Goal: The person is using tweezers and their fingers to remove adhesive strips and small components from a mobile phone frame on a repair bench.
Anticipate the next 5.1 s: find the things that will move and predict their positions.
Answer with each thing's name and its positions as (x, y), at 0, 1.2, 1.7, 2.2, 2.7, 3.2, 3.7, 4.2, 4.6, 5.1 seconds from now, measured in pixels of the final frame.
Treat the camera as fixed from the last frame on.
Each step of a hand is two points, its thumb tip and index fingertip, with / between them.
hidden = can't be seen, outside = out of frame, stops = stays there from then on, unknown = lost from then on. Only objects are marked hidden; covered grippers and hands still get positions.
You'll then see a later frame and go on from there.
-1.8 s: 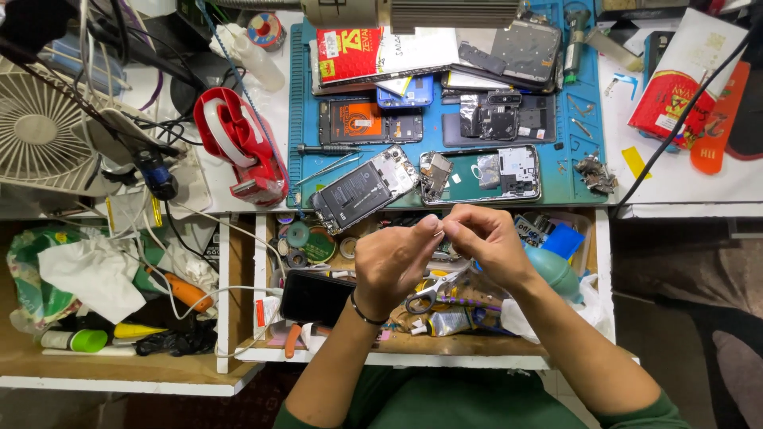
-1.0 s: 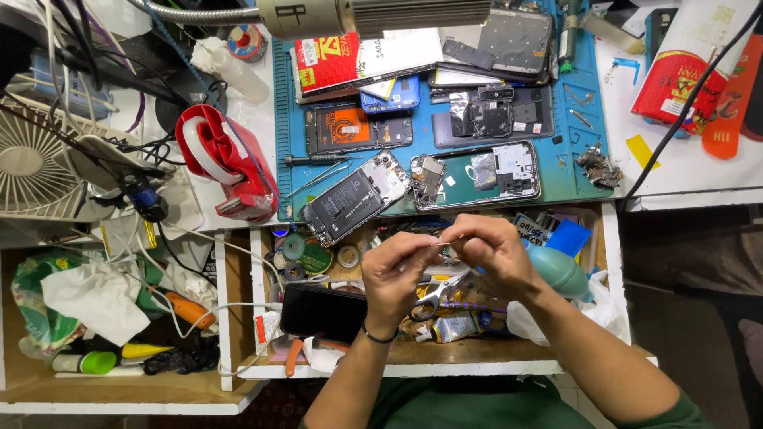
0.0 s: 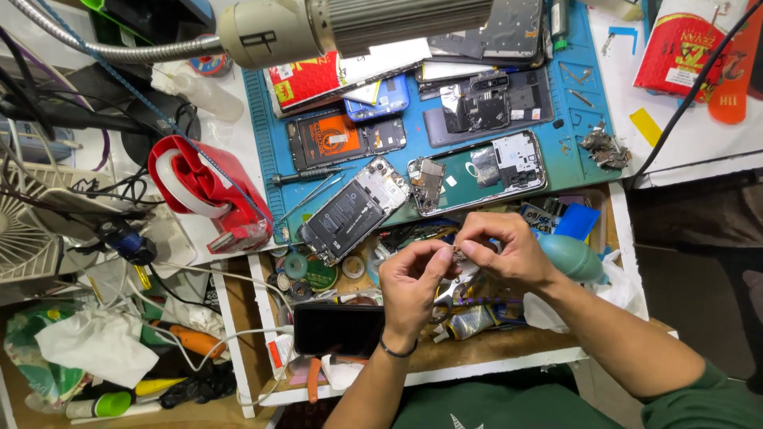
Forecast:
small gold flex strip: (457, 254) (480, 211) (483, 205) (484, 204) (467, 234) (468, 255) (463, 239) stops
dark metal tweezers: hidden hidden hidden hidden (411, 286) (427, 260) (448, 272) stops
left hand: (450, 249)/(452, 246) (435, 257)/(438, 257) (437, 256)/(441, 256) (408, 284)/(412, 273) (448, 284)/(439, 263) (473, 253)/(473, 247) (449, 281)/(445, 258) (454, 280)/(450, 269) stops
right hand: (456, 242)/(456, 253) (486, 210)/(476, 217) (489, 207)/(476, 209) (489, 206)/(475, 207) (473, 236)/(461, 244) (466, 251)/(464, 270) (472, 239)/(456, 250) (469, 242)/(455, 253) (468, 245)/(458, 262) (467, 245)/(459, 261)

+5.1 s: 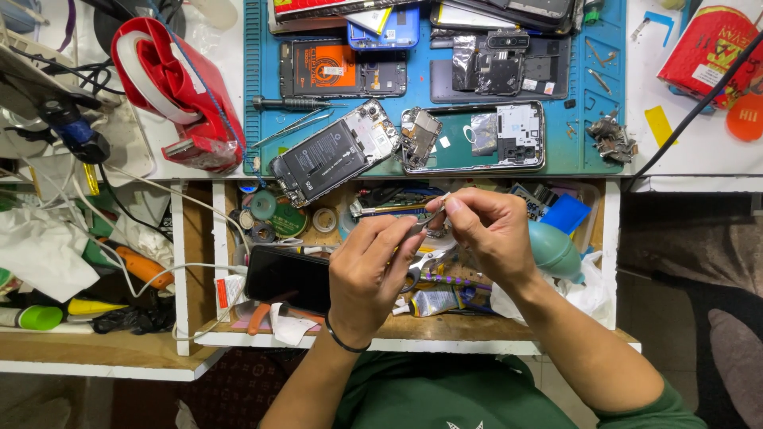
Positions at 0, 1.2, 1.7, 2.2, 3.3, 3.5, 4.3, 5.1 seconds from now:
small gold flex strip: (445, 199) (433, 214) (433, 213) (432, 212) (428, 212) (426, 213) stops
dark metal tweezers: (417, 226) (409, 240) (410, 240) (410, 240) (409, 239) (407, 241) (382, 246) (393, 239)
left hand: (420, 230)/(417, 220) (417, 249)/(415, 240) (420, 248)/(421, 240) (417, 244)/(419, 236) (418, 240)/(422, 230) (417, 243)/(418, 231) (413, 237)/(406, 215) (419, 227)/(418, 211)
right hand: (444, 200)/(432, 217) (435, 202)/(428, 233) (436, 203)/(431, 235) (433, 203)/(429, 235) (428, 210)/(421, 233) (428, 211)/(420, 231) (426, 215)/(410, 225) (424, 217)/(415, 235)

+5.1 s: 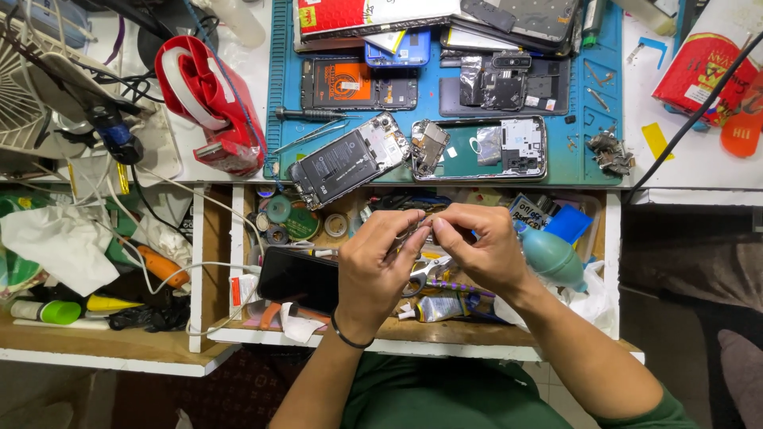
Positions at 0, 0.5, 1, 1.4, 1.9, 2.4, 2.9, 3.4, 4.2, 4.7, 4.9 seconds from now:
small gold flex strip: (429, 219) (429, 221) (429, 220) (427, 222) (443, 213) (438, 210) (434, 214) (428, 225) (431, 224) (421, 237) (426, 213)
dark metal tweezers: (402, 237) (403, 239) (404, 239) (399, 240) (383, 244) (384, 237) (388, 217) (384, 225) (351, 234) (375, 235) (372, 236)
left hand: (427, 227)/(426, 212) (427, 227)/(430, 219) (431, 228)/(431, 220) (421, 226)/(424, 224) (394, 235)/(398, 231) (427, 228)/(429, 229) (431, 215)/(432, 207) (426, 224)/(426, 218) (393, 219)/(393, 207) (414, 232)/(413, 233) (388, 225)/(387, 204)
right hand: (432, 218)/(423, 235) (433, 220)/(425, 238) (432, 219)/(427, 238) (430, 222)/(428, 243) (450, 201)/(432, 222) (446, 207)/(436, 229) (432, 218)/(436, 247) (422, 229)/(430, 254) (432, 223)/(437, 246) (423, 241)/(435, 266) (435, 219)/(439, 252)

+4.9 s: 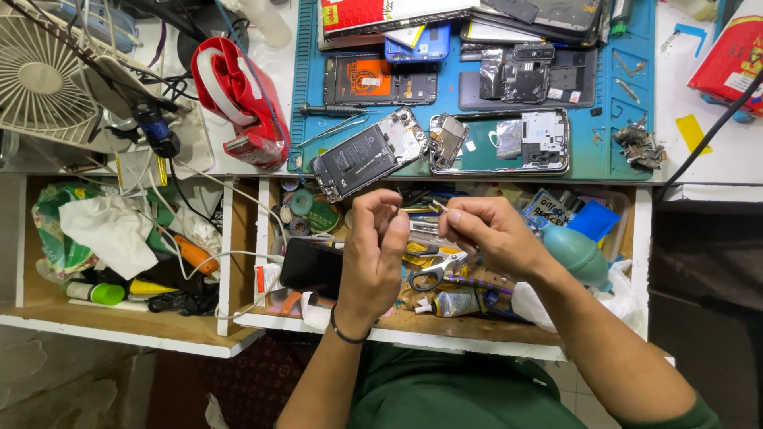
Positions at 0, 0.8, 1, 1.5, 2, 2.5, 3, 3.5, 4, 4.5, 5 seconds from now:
small gold flex strip: (439, 205) (439, 210) (440, 209) (439, 207) (439, 206) (439, 205) (442, 205) (442, 217) (440, 229) (442, 208) (443, 217)
dark metal tweezers: (384, 226) (414, 246) (414, 245) (412, 245) (413, 244) (415, 245) (417, 243) (392, 235) (405, 238) (407, 229) (403, 216)
left hand: (399, 215)/(400, 195) (439, 234)/(442, 235) (439, 233)/(442, 234) (437, 232)/(440, 233) (436, 233)/(441, 230) (436, 231)/(441, 229) (437, 232)/(439, 229) (428, 225)/(418, 207) (435, 237)/(436, 243) (444, 217)/(444, 223) (439, 211)/(438, 210)
right hand: (447, 211)/(451, 244) (450, 212)/(449, 244) (450, 212)/(450, 244) (448, 212)/(453, 247) (450, 210)/(451, 243) (450, 209)/(450, 243) (452, 206)/(448, 239) (443, 217)/(448, 247) (440, 229)/(461, 254) (447, 209)/(439, 209) (440, 222)/(436, 226)

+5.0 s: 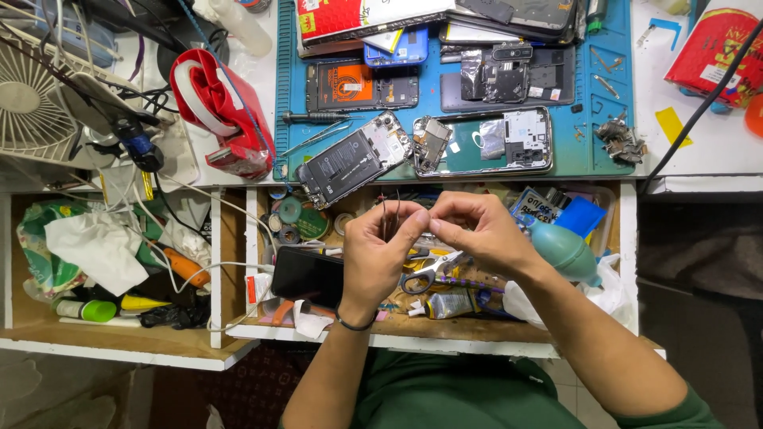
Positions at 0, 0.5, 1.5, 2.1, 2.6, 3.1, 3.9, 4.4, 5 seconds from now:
small gold flex strip: (429, 219) (440, 202) (434, 208) (435, 207) (434, 208) (431, 211) (429, 215) stops
dark metal tweezers: (390, 220) (400, 237) (407, 239) (409, 239) (408, 239) (405, 240) (399, 232) (396, 233) (387, 227)
left hand: (425, 214)/(424, 213) (423, 228)/(421, 224) (428, 227)/(426, 238) (429, 228)/(427, 236) (428, 228)/(427, 237) (426, 227)/(425, 236) (429, 220)/(432, 210) (423, 220)/(430, 225) (409, 212)/(417, 217)
right hand: (427, 225)/(424, 229) (444, 200)/(437, 222) (435, 209)/(430, 230) (435, 210)/(432, 231) (434, 210)/(432, 231) (434, 212)/(431, 232) (431, 219)/(429, 238) (428, 224)/(427, 243) (430, 225)/(428, 244)

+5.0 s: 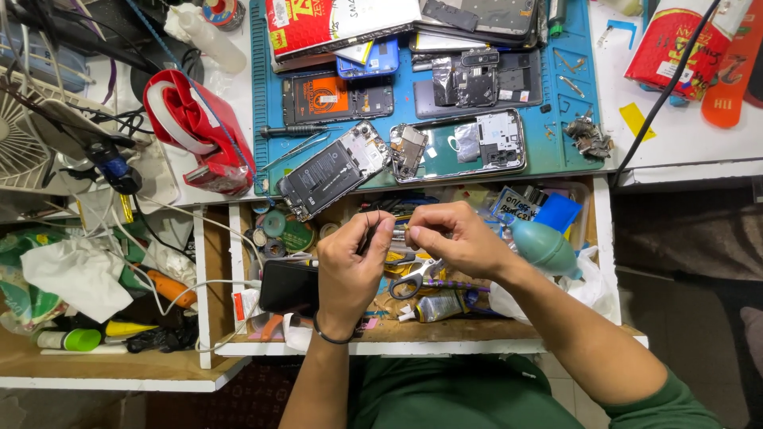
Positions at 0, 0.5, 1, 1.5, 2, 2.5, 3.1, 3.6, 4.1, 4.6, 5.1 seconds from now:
small gold flex strip: (407, 228) (426, 199) (414, 214) (416, 213) (413, 220) (406, 210) (399, 217) (402, 213) (377, 199) (355, 185) (334, 173)
dark metal tweezers: (367, 237) (385, 261) (371, 228) (350, 228) (366, 238) (355, 233) (362, 236) (374, 233) (357, 229) (312, 183) (297, 189)
left hand: (387, 221)/(396, 225) (392, 260)/(396, 259) (398, 221)/(400, 204) (381, 208)/(382, 207) (399, 221)/(398, 217) (386, 216)/(387, 215) (398, 223)/(391, 212) (402, 217)/(401, 206) (380, 208)/(383, 206) (328, 175)/(322, 173) (306, 180)/(294, 144)
right hand: (410, 232)/(410, 251) (425, 203)/(418, 223) (417, 213)/(415, 235) (430, 206)/(400, 208) (420, 211)/(417, 225) (426, 207)/(409, 220) (417, 207)/(414, 228) (420, 203)/(417, 226) (429, 193)/(406, 183) (431, 192)/(411, 194) (430, 196)/(414, 207)

